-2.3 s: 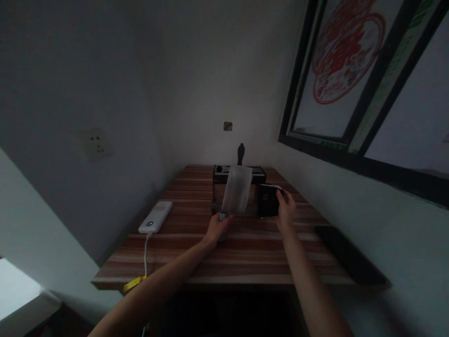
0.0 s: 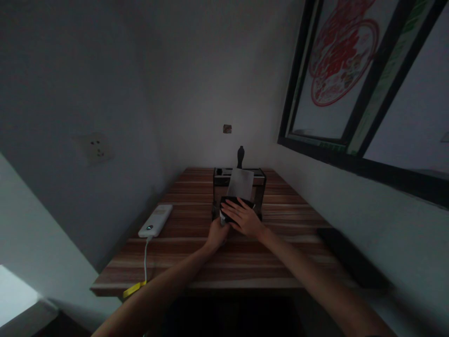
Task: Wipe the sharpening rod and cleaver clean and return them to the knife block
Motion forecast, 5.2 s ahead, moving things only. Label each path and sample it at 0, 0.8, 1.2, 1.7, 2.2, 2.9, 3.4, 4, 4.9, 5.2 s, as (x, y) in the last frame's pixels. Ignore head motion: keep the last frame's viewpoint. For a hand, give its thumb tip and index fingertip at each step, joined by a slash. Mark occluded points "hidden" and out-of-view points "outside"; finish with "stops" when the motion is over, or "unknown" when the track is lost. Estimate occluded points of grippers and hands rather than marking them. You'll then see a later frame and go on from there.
black cleaning cloth: (236, 208) (238, 202) (242, 179) (242, 175) (241, 189) (235, 216) (238, 205) (243, 175) (241, 197) (237, 212)
right hand: (230, 224)/(221, 211) (230, 215)/(222, 202) (236, 192)/(227, 180) (236, 186)/(228, 174) (234, 201)/(226, 188) (228, 231)/(218, 218) (231, 217)/(222, 205) (237, 187)/(229, 174) (233, 209)/(225, 196) (229, 228)/(221, 214)

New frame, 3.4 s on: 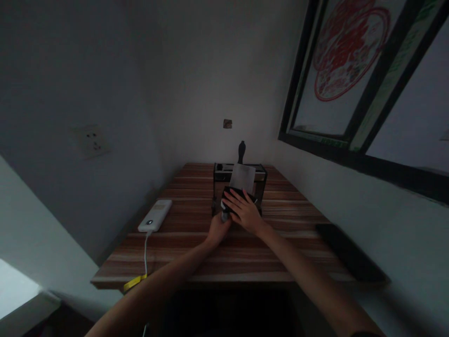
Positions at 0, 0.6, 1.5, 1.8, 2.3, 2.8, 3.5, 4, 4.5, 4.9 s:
black cleaning cloth: (239, 200) (243, 170) (241, 192) (237, 208) (236, 211) (239, 199) (245, 172) (243, 177) (238, 206) (236, 211)
right hand: (231, 213)/(222, 200) (237, 182)/(230, 169) (233, 204)/(225, 191) (228, 223)/(221, 209) (228, 226)/(220, 212) (231, 211)/(223, 198) (237, 181)/(231, 168) (235, 189)/(229, 176) (229, 219)/(221, 206) (228, 225)/(219, 212)

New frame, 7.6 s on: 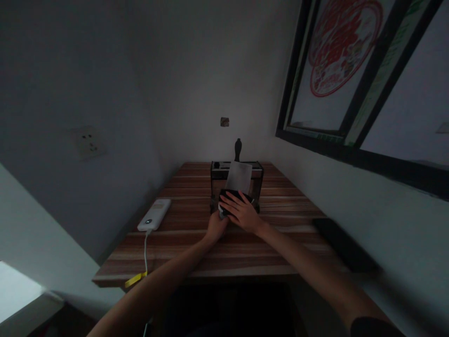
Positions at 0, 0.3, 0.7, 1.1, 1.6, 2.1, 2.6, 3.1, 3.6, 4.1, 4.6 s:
black cleaning cloth: (236, 202) (234, 209) (234, 210) (236, 205) (238, 195) (242, 170) (241, 174) (238, 199) (234, 209) (236, 204) (239, 185)
right hand: (228, 216)/(219, 204) (227, 223)/(218, 211) (227, 223)/(218, 211) (229, 217)/(220, 205) (232, 205)/(223, 194) (235, 180)/(228, 168) (234, 184)/(227, 172) (230, 212)/(221, 200) (228, 223)/(218, 211) (228, 218)/(220, 205) (233, 196)/(224, 184)

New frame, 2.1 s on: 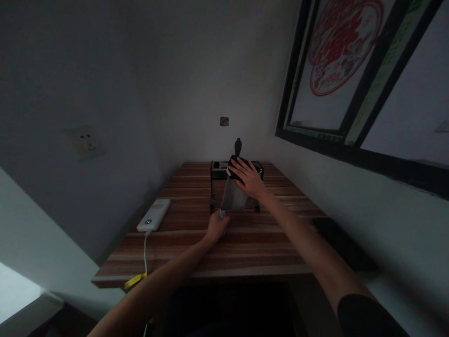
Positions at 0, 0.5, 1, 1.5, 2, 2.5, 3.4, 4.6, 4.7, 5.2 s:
black cleaning cloth: (241, 169) (241, 173) (237, 199) (234, 209) (236, 204) (239, 185) (240, 170) (234, 209) (234, 210) (235, 201)
right hand: (235, 180)/(228, 167) (234, 184)/(227, 172) (230, 212)/(221, 200) (228, 222)/(218, 211) (228, 217)/(219, 205) (232, 196)/(224, 184) (234, 181)/(227, 169) (226, 223)/(217, 211) (227, 223)/(217, 211) (229, 213)/(220, 202)

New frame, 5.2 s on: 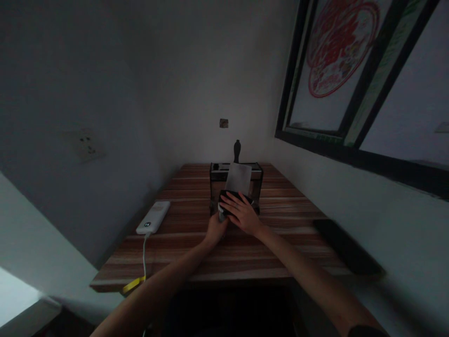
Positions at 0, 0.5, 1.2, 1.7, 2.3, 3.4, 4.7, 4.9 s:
black cleaning cloth: (235, 203) (240, 182) (241, 171) (238, 195) (234, 211) (239, 181) (238, 187) (238, 198)
right hand: (228, 216)/(219, 204) (233, 191)/(225, 180) (233, 181)/(227, 169) (230, 207)/(222, 195) (226, 225)/(217, 213) (232, 192)/(225, 181) (233, 199)/(224, 187) (231, 211)/(222, 199)

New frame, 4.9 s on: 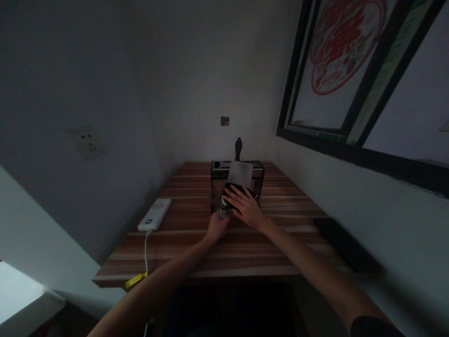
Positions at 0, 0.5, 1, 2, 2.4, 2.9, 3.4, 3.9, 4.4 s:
black cleaning cloth: (239, 196) (235, 210) (236, 205) (242, 168) (241, 173) (236, 205) (235, 209) (237, 202) (241, 178)
right hand: (232, 209)/(223, 197) (229, 224)/(219, 212) (230, 218)/(221, 206) (236, 177)/(229, 166) (235, 184)/(227, 172) (230, 217)/(220, 206) (230, 223)/(219, 212) (231, 214)/(221, 202) (235, 188)/(227, 177)

